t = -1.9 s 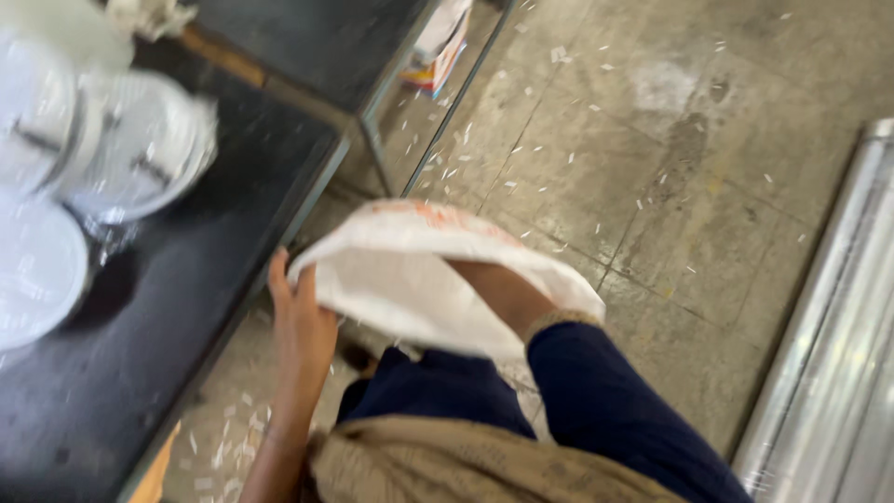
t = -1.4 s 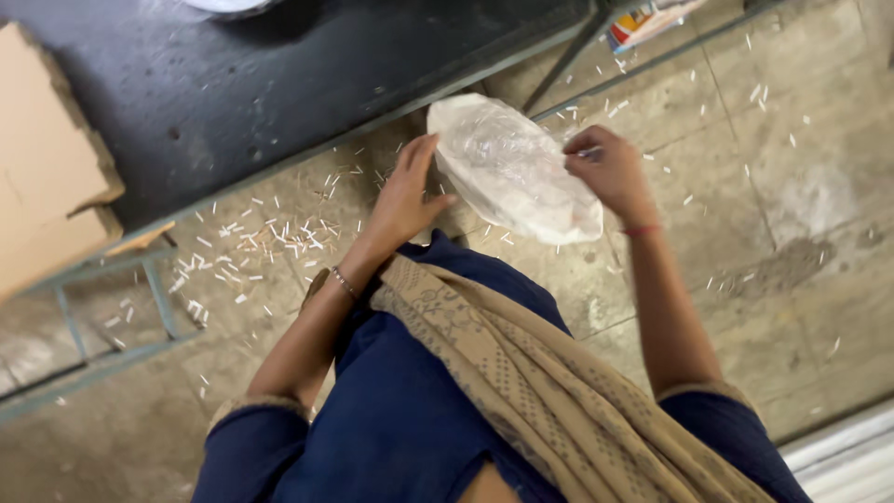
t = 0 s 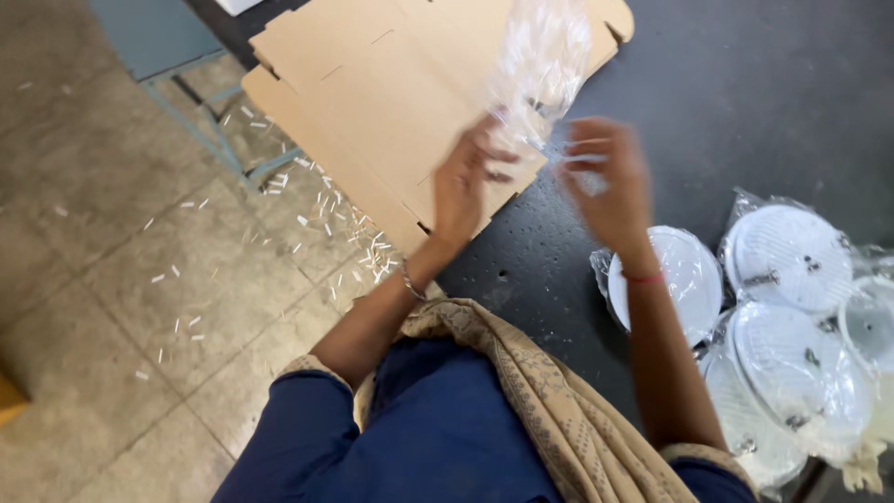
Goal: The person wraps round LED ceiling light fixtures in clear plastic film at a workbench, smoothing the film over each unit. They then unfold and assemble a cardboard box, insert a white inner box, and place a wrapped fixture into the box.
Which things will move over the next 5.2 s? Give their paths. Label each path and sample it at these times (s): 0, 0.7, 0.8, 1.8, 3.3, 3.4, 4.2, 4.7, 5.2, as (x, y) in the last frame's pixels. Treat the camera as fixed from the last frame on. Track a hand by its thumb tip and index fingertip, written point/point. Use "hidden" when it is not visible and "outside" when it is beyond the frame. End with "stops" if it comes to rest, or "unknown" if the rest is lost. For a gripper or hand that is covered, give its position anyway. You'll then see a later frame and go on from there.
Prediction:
clear plastic bag: (542, 70) (493, 103) (489, 108) (501, 173) (440, 177) (441, 173) (439, 180) (417, 168) (417, 156)
round white LED fixture: hidden hidden hidden hidden hidden hidden outside (690, 133) (697, 162)
round white LED fixture: hidden hidden hidden hidden hidden hidden hidden (660, 121) (663, 173)
left hand: (476, 139)/(494, 111) (468, 101)/(445, 75) (481, 143)/(466, 121) (517, 264)/(516, 249) (476, 135)/(452, 87) (477, 136)/(453, 88) (477, 139)/(453, 92) (461, 135)/(440, 91) (519, 212)/(496, 138)
right hand: (568, 169)/(587, 128) (551, 179)/(544, 170) (536, 179)/(529, 172) (504, 177)/(501, 91) outside outside outside (732, 161)/(725, 151) (742, 186)/(731, 180)

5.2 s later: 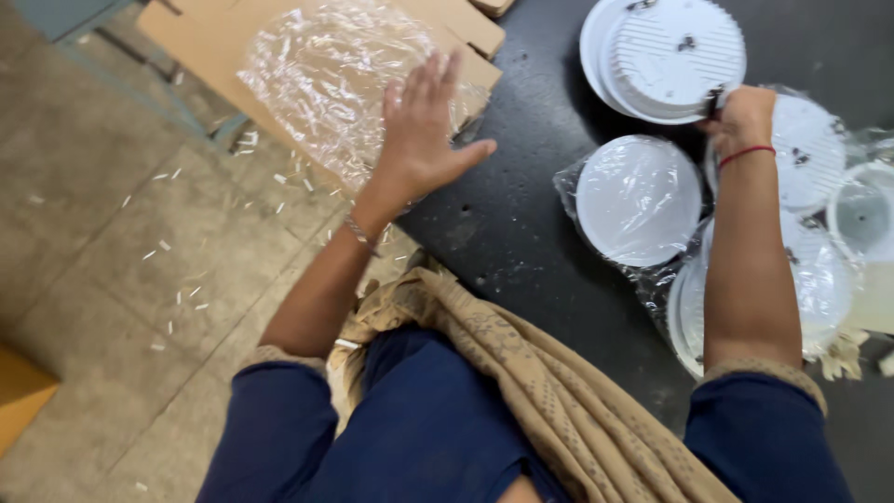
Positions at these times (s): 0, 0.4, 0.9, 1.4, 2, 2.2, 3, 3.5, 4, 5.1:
clear plastic bag: (356, 87) (354, 96) (413, 119) (482, 173) (472, 153) (501, 159) (527, 238) (538, 258) (538, 264) (527, 280)
round white LED fixture: (676, 56) (584, 139) (508, 182) (483, 161) (463, 126) (462, 132) (511, 268) (510, 277) (514, 278) (518, 281)
round white LED fixture: (615, 67) (617, 100) stops
left hand: (477, 137)/(441, 55) (461, 75)/(448, 59) (562, 150)/(557, 103) (502, 228)/(520, 188) (440, 171)/(489, 152) (462, 156)/(486, 120) (513, 220)/(507, 210) (535, 233)/(530, 204) (556, 276)/(548, 241) (537, 251)/(527, 236)
right hand: (726, 77)/(713, 72) (671, 136)/(658, 132) (586, 208)/(579, 197) (538, 197)/(539, 182) (522, 164)/(519, 149) (582, 204)/(567, 200) (548, 239)/(542, 205) (546, 224)/(539, 208) (546, 219)/(539, 196) (542, 251)/(549, 230)

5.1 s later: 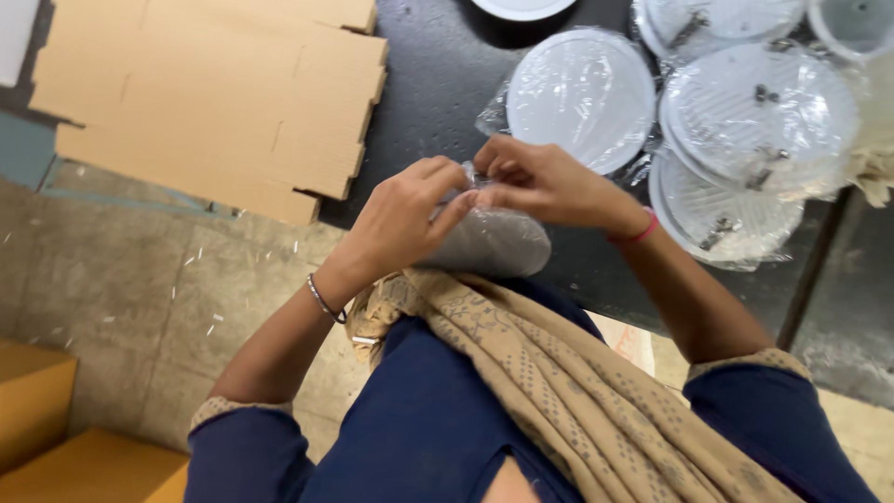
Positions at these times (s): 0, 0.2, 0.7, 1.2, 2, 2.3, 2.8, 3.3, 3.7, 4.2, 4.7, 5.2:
white woven sack with orange print: hidden (630, 362) (630, 362) (630, 362) (625, 420) (570, 429) (587, 494) outside outside outside (581, 381) (581, 381)
clear plastic bag: (486, 231) (473, 230) (568, 100) (561, 103) stops
round white LED fixture: (482, 235) (473, 233) (574, 98) (564, 101) stops
clear plastic bag: hidden hidden hidden hidden hidden hidden hidden hidden hidden (578, 400) outside (623, 245)
left hand: (473, 200)/(462, 189) (458, 172)/(451, 150) (433, 146)/(437, 132) (474, 177)/(484, 170) (581, 374)/(601, 377) (543, 358)/(556, 357) (563, 410)/(583, 429) (610, 487)/outside outside (620, 378)/(671, 406) (626, 318)/(635, 277) (544, 187)/(566, 124)
right hand: (483, 197)/(486, 173) (484, 221)/(494, 183) (569, 172)/(579, 159) (555, 348)/(550, 349) (533, 397)/(527, 384) (508, 423)/(501, 416) (532, 454)/(526, 437) (592, 412)/(595, 407) (622, 431)/(636, 435) (588, 402)/(604, 389) outside (701, 324)/(695, 275)

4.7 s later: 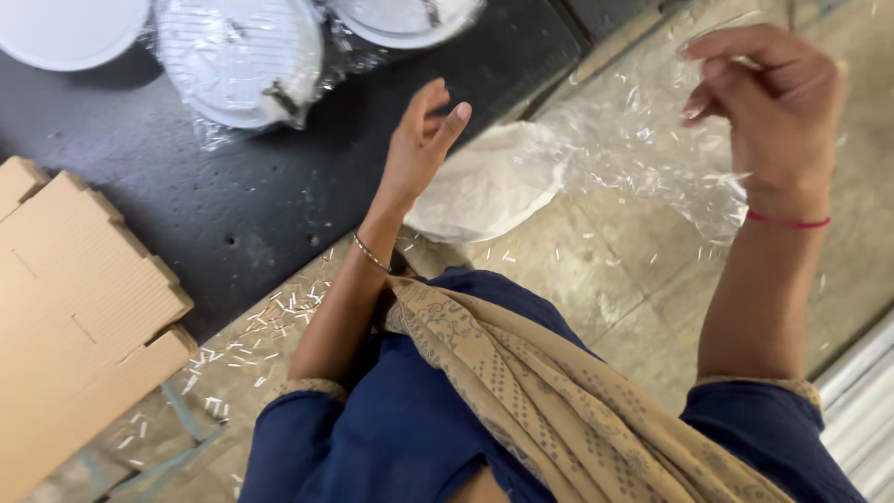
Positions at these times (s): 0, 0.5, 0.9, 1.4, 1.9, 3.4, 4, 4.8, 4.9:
round white LED fixture: (70, 25) (70, 25) (70, 25) (70, 25) (70, 25) outside (79, 156) (115, 190) (108, 191)
clear plastic bag: (650, 140) (368, 59) (272, 38) (253, 80) (96, 217) (3, 374) outside (18, 289) (6, 267)
left hand: (462, 113)/(443, 87) (275, 91)/(239, 38) (113, 116)/(59, 87) (220, 140)/(146, 133) outside (129, 279)/(25, 275) (55, 294)/(56, 294) (97, 133)/(92, 126) (112, 124)/(104, 120)
right hand: (707, 71)/(697, 63) (466, 39)/(424, 16) outside (161, 57)/(51, 8) (178, 224)/(69, 214) outside (188, 106)/(128, 96) (224, 182)/(183, 160) (216, 184)/(179, 163)

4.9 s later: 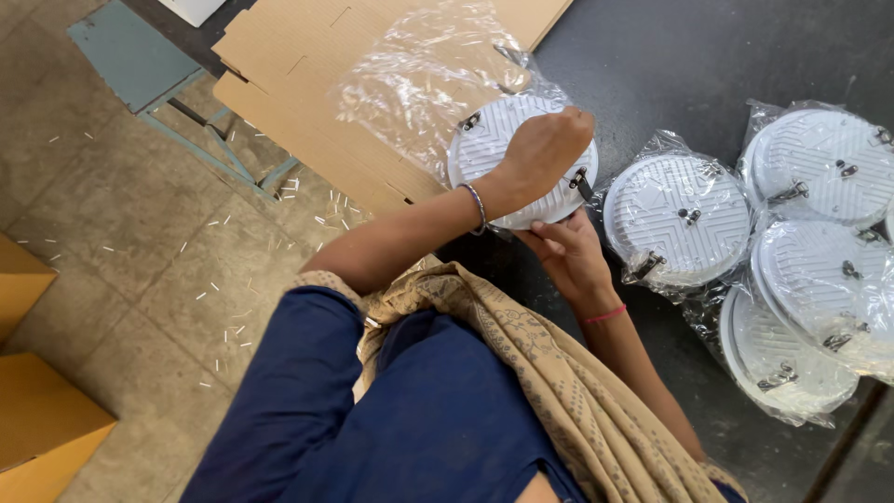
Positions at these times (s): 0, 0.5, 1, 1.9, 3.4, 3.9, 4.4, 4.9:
round white LED fixture: (522, 162) (483, 121) (494, 113) (551, 245) (529, 271) (536, 269) (569, 231) (849, 205)
clear plastic bag: (433, 87) (498, 147) (506, 142) (580, 229) (542, 250) (540, 265) (570, 228) (847, 207)
left hand: (567, 136)/(569, 130) (488, 174)/(514, 119) (444, 173)/(479, 125) (533, 212)/(541, 193) (558, 222)/(576, 163) (532, 223)/(547, 222) (534, 211)/(554, 137) (457, 197)/(453, 139)
right hand: (540, 225)/(547, 188) (505, 179)/(505, 160) (502, 177)/(489, 168) (605, 217)/(593, 193) (567, 219)/(555, 215) (566, 212)/(554, 225) (618, 206)/(623, 191) outside

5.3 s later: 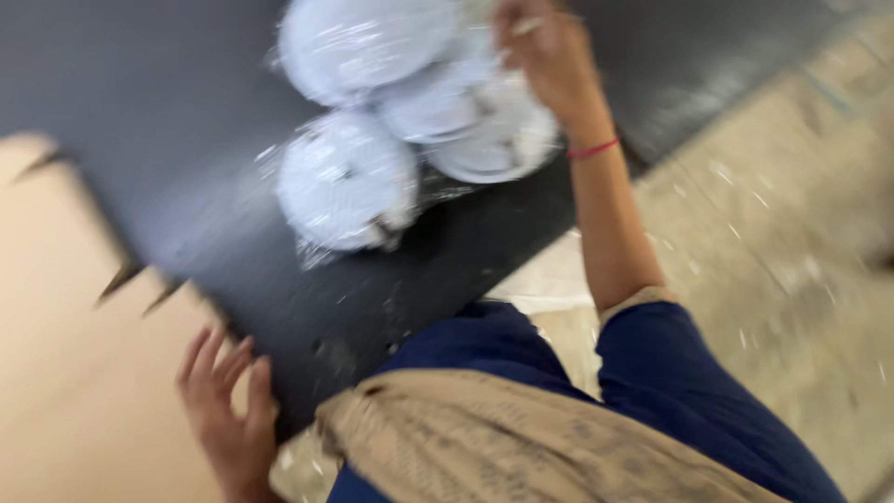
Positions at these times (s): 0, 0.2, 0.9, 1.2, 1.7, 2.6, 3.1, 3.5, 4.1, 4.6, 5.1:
white woven sack with orange print: (545, 279) (545, 279) (546, 281) (544, 260) (546, 263) (521, 288) stops
stack of flat cardboard box blanks: (91, 363) (91, 363) (91, 363) (91, 363) (91, 363) (91, 363) (133, 426) (128, 388) (157, 367) outside outside
single cardboard box blank: hidden hidden hidden hidden hidden hidden (140, 415) (133, 383) (169, 358) (131, 405) (159, 364)
left hand: (261, 362)/(218, 334) (302, 335)/(286, 301) (386, 350)/(384, 323) (467, 387)/(461, 362) (514, 405)/(503, 379) outside/(361, 502) outside outside (60, 485)/(24, 481) outside (125, 488)/(82, 451)
right hand: (501, 32)/(504, 30) (577, 240)/(556, 240) (547, 314)/(551, 296) (523, 244)/(520, 241) (563, 285)/(565, 245) (511, 334)/(510, 324) (330, 330)/(327, 305) (294, 318)/(294, 279) (326, 296)/(342, 261) (336, 315)/(326, 291) (285, 353)/(274, 306)

